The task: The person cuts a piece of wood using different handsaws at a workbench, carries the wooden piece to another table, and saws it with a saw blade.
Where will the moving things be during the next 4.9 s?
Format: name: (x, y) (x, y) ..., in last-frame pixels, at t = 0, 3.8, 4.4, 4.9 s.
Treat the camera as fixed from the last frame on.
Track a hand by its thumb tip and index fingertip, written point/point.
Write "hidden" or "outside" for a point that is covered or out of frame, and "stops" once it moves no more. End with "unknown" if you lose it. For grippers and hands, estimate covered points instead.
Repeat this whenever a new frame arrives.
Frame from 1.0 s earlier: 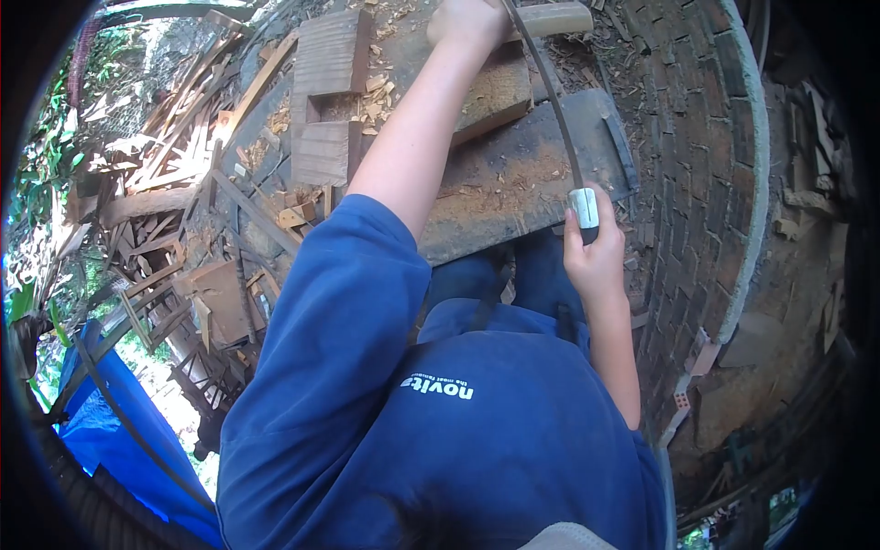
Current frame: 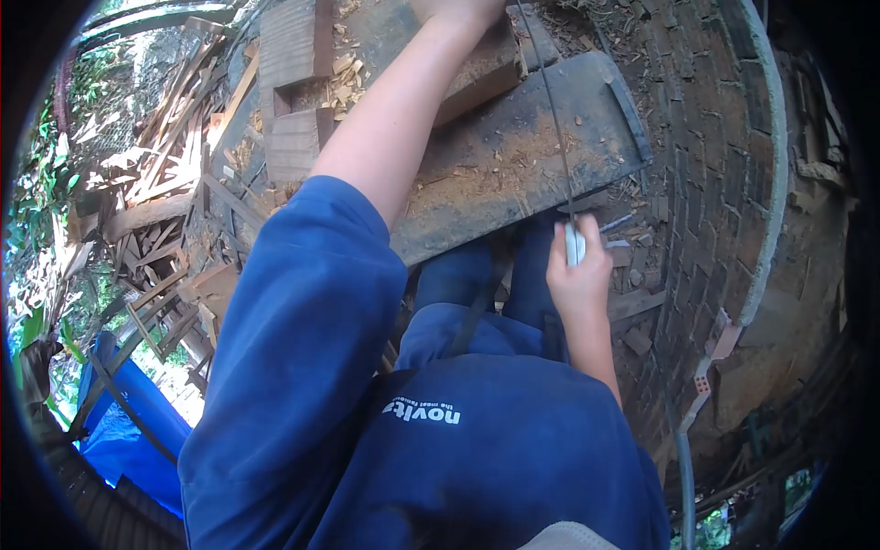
curved pruning saw with a silver and black handle: (564, 162) (529, 118) (551, 179) hidden
right hand: (558, 232)/(567, 235) (512, 170)/(523, 168) (528, 243)/(540, 233) unknown

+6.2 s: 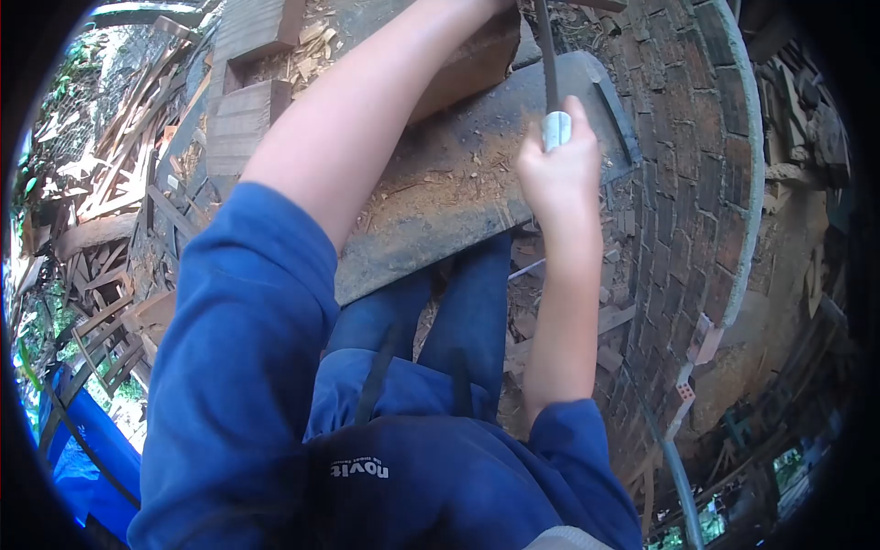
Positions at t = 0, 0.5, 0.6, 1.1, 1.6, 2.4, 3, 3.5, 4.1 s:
curved pruning saw with a silver and black handle: (550, 71) (547, 67) (547, 66) (544, 62) (548, 108) (706, 242) hidden (760, 289) (810, 330)
short rectangular wooden piece: (571, 3) outside outside outside outside outside outside outside outside

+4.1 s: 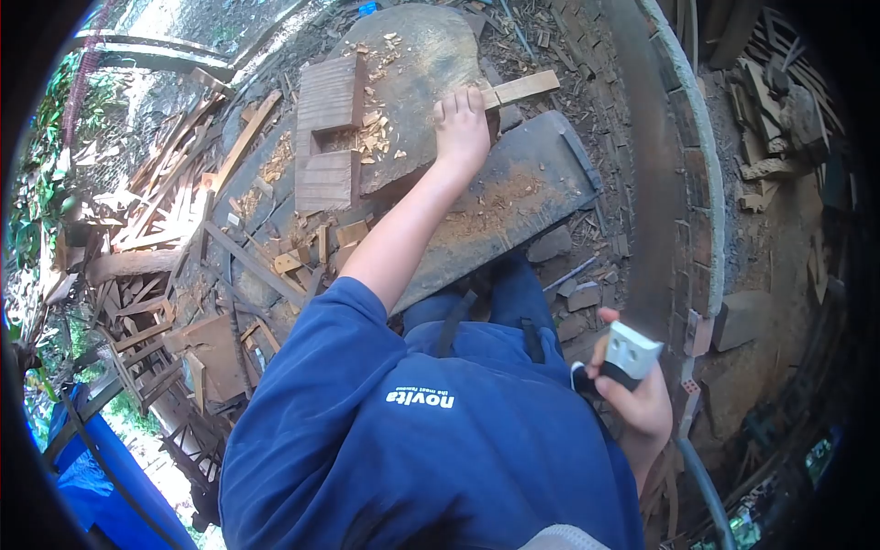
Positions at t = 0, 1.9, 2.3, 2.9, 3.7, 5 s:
curved pruning saw with a silver and black handle: (653, 234) (525, 175) (519, 155) (508, 126) (500, 86) (480, 22)
short rectangular wooden piece: (506, 92) (510, 78) (512, 80) (515, 83) (513, 78) (497, 60)
left hand: (477, 115)/(473, 91) (484, 52)/(474, 64) unknown
right hand: (604, 377)/(611, 328) (527, 232)/(538, 212) unknown

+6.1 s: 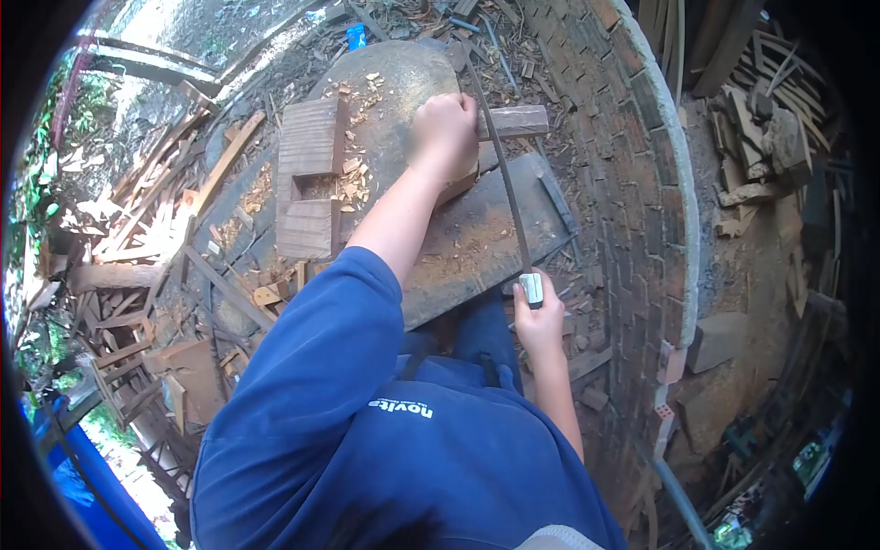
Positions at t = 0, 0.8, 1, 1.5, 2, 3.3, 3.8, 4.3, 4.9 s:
curved pruning saw with a silver and black handle: (513, 206) (502, 188) (498, 186) (495, 194) (540, 166) (605, 154) (477, 199) (353, 174) hidden
short rectangular wooden piece: (498, 122) (501, 130) (487, 143) (486, 160) (498, 136) (502, 124) (359, 302) (337, 494) outside
left hand: (467, 97)/(460, 109) (477, 105)/(466, 113) (479, 102)/(463, 111) (487, 105)/(474, 113) (484, 113)/(475, 118) (498, 131)/(472, 113) (378, 325)/(362, 309) (343, 503)/(338, 491) outside
right hand: (517, 287)/(528, 272) (496, 252)/(517, 215) (488, 233)/(508, 198) (487, 219)/(505, 194) (501, 158)/(505, 159) (624, 262)/(645, 212) (511, 262)/(502, 224) (387, 220)/(384, 188) outside

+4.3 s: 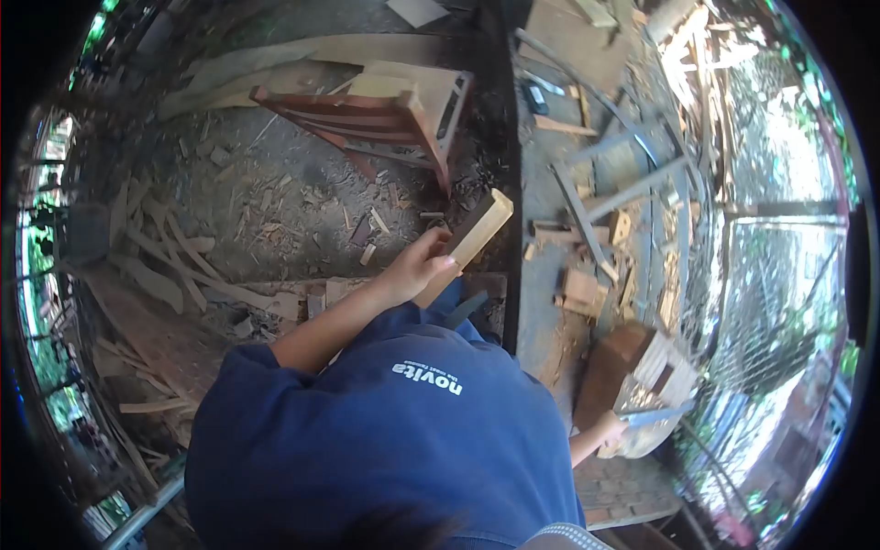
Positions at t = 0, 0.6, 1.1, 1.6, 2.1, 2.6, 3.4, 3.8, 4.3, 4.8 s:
short rectangular wooden piece: (463, 247) (215, 136) (172, 114) (128, 131) (114, 102) (113, 89) (104, 82) (103, 59) (106, 49) (113, 33)
left hand: (452, 258)/(460, 242) (223, 160)/(206, 148) (172, 139)/(171, 125) (131, 139)/(128, 142) (112, 112)/(118, 111) (112, 97)/(109, 98) (101, 87)/(103, 88) (99, 65)/(102, 65) (103, 53)/(106, 52) (110, 36)/(114, 35)
right hand: (615, 409)/(629, 416) (280, 87)/(285, 65) (173, 130)/(178, 121) (120, 139)/(130, 129) (109, 102)/(116, 94) (111, 89)/(115, 89) (124, 55)/(128, 53) (102, 61)/(109, 52) (106, 49)/(109, 46) (125, 20)/(126, 19)

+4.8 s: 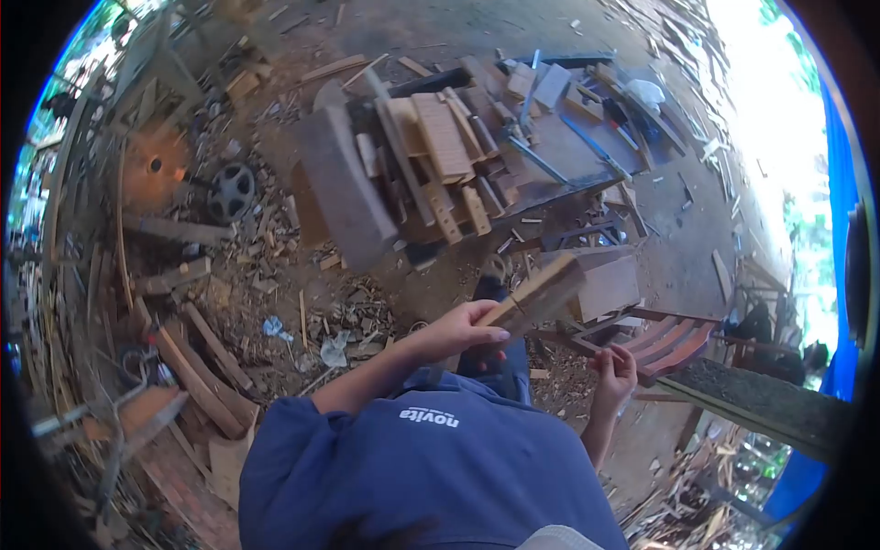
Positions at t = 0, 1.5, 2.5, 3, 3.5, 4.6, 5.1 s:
short rectangular wooden piece: (527, 298) (496, 155) (580, 142) (591, 143) stops
narrow saw blade with a wrapped handle: (594, 147) (594, 147) (591, 141) (618, 130) (601, 151) (590, 153) (591, 156)
left hand: (506, 336)/(512, 319) (493, 166)/(488, 168) (580, 143)/(573, 151) (591, 148)/(583, 150) (582, 146)/(576, 143) stops
right hand: (607, 350)/(611, 341) (613, 305)/(614, 308) (616, 153)/(619, 145) (630, 160)/(629, 157) (624, 175)/(624, 173) (609, 177)/(608, 176) (612, 181)/(610, 177)

